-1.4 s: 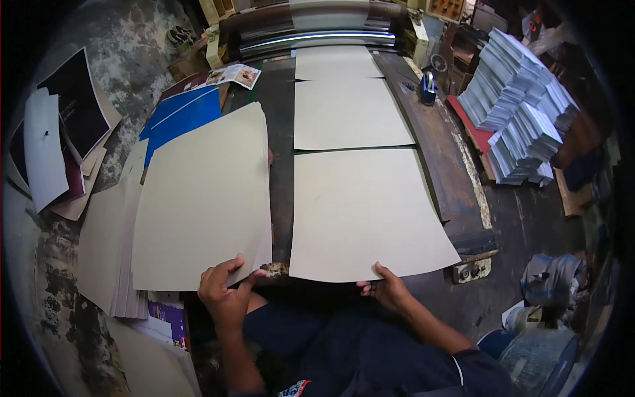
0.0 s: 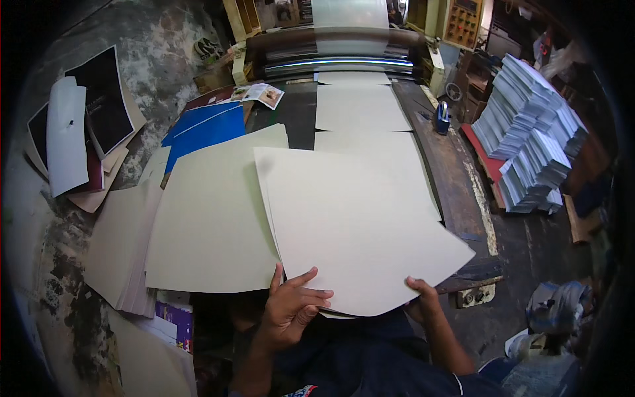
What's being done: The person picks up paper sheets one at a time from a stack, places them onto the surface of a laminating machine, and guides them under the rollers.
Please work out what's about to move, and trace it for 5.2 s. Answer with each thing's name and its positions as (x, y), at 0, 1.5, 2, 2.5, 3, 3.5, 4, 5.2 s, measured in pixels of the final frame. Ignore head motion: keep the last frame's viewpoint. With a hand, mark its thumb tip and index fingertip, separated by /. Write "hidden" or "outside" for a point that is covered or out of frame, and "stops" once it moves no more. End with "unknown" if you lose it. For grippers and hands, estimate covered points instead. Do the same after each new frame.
cream paper sheet: (349, 228) (387, 173) (400, 153) (366, 83) stops
cream paper sheet: (352, 230) (391, 244) (405, 222) (390, 239) (381, 247) (362, 221) (379, 93) (379, 93)
cream paper sheet: hidden hidden hidden (229, 206) (229, 206) (214, 209) (202, 204) (202, 206)
left hand: (321, 308)/(326, 306) (310, 285)/(324, 286) (314, 271)/(330, 269) (328, 296)/(332, 292) (280, 290)/(265, 268) (261, 274)/(253, 262) (240, 272)/(239, 262) (192, 266)/(203, 259)
right hand: (409, 278)/(397, 274) (395, 276)/(384, 279) (376, 265)/(363, 268) (388, 299)/(375, 303) (380, 305)/(365, 311) (381, 285)/(368, 290) (267, 128)/(259, 139) (373, 216)/(367, 213)

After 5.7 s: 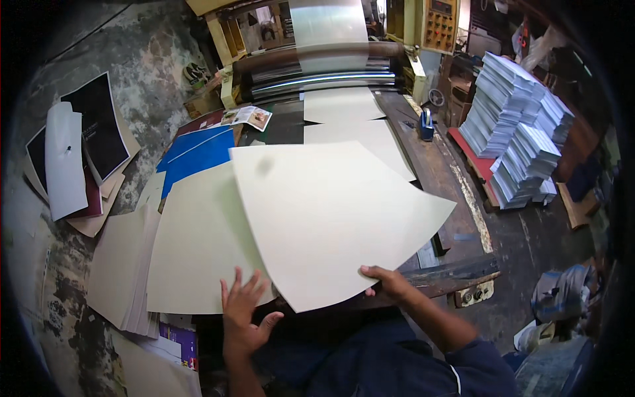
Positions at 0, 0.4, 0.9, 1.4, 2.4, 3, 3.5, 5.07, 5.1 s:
cream paper sheet: (332, 218) (365, 237) (361, 192) (336, 97) stops
cream paper sheet: (198, 243) (218, 233) (219, 230) (204, 227) (369, 239) (366, 205) (351, 105) stops
cream paper sheet: hidden hidden hidden hidden (225, 228) (223, 228) (214, 224) (366, 216) (366, 213)
left hand: (285, 310)/(271, 286) (249, 293)/(249, 287) (244, 288)/(247, 287) (209, 294)/(221, 287) (261, 293)/(258, 288) (239, 295)/(243, 301) (213, 302)/(221, 296) (249, 293)/(257, 284) (251, 293)/(257, 284)
right hand: (364, 268)/(356, 272) (363, 287)/(357, 292) (363, 230)/(354, 238) (357, 213)/(350, 219) (371, 292)/(362, 299) (373, 249)/(363, 256) (373, 254)/(364, 252) (375, 265)/(366, 274) (375, 260)/(366, 268)

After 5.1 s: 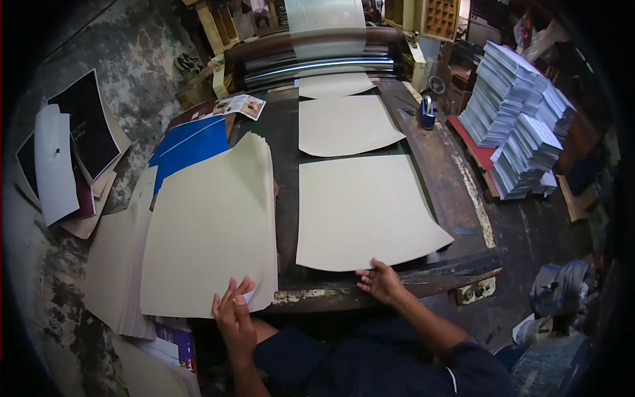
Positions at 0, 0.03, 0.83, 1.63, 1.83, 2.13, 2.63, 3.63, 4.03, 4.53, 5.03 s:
cream paper sheet: (364, 211) (364, 208) (367, 136) stops
cream paper sheet: (210, 231) (210, 231) (332, 222) (371, 251) (368, 240) (366, 220) (356, 105) stops
cream paper sheet: hidden hidden (188, 248) (211, 230) (218, 229) (217, 230) (235, 226) (331, 215) (367, 250) (366, 225) (365, 188)
cream paper sheet: hidden hidden hidden hidden hidden hidden hidden (183, 243) (224, 227) (226, 226) (239, 211)
left hand: (241, 297)/(250, 286) (243, 297)/(250, 286) (303, 340)/(289, 307) (241, 290)/(245, 280) (228, 286)/(233, 272) (244, 289)/(243, 285) (259, 319)/(266, 315) (189, 300)/(200, 286) (258, 293)/(256, 280) (261, 293)/(258, 281) (253, 295)/(253, 282)
right hand: (374, 261)/(365, 269) (374, 255)/(365, 263) (374, 275)/(366, 275) (377, 304)/(364, 311) (372, 289)/(360, 295) (369, 277)/(362, 278) (383, 270)/(369, 263) (405, 295)/(395, 296) (386, 314)/(379, 319) (384, 274)/(372, 282) (375, 231)/(365, 234)

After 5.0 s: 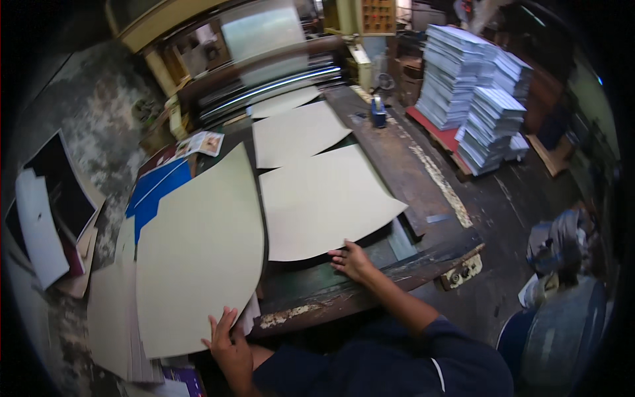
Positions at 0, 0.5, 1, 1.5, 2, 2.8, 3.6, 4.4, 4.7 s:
cream paper sheet: (325, 201) (305, 160) (305, 160) (305, 160) (307, 147) (282, 112) stops
cream paper sheet: (201, 253) (364, 238) (327, 278) (313, 207) (338, 181) (310, 115) (263, 174) stops
cream paper sheet: hidden hidden (184, 265) (184, 265) (184, 265) (184, 265) (182, 272) (176, 276) (262, 243)
left hand: (238, 326)/(235, 313) (268, 345)/(266, 327) (257, 343)/(230, 308) (271, 178)/(260, 175) (262, 162)/(254, 176) (232, 150)/(227, 130) (199, 322)/(214, 318) (213, 324)/(219, 319) (281, 348)/(282, 335)
right hand: (344, 241)/(336, 245) (342, 276)/(319, 273) (356, 324)/(349, 329) (349, 312)/(342, 318) (334, 289)/(326, 295) (327, 236)/(323, 240) (318, 276)/(312, 274) (323, 279)/(313, 277) (327, 271)/(312, 271)

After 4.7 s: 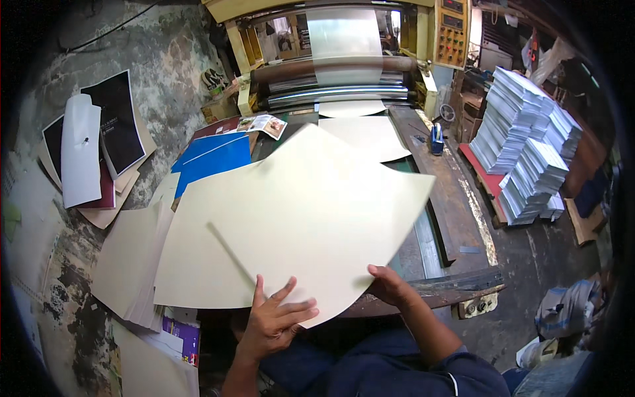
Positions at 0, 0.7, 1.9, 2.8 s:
cream paper sheet: (322, 218) (369, 204) (364, 125) (364, 125)
cream paper sheet: (196, 248) (231, 227) (357, 224) (370, 189)
left hand: (306, 322)/(311, 310) (270, 300)/(264, 285) (291, 313)/(281, 282) (231, 284)/(242, 282)
right hand: (368, 263)/(351, 262) (361, 241)/(355, 247) (358, 286)/(354, 291) (365, 228)/(357, 233)

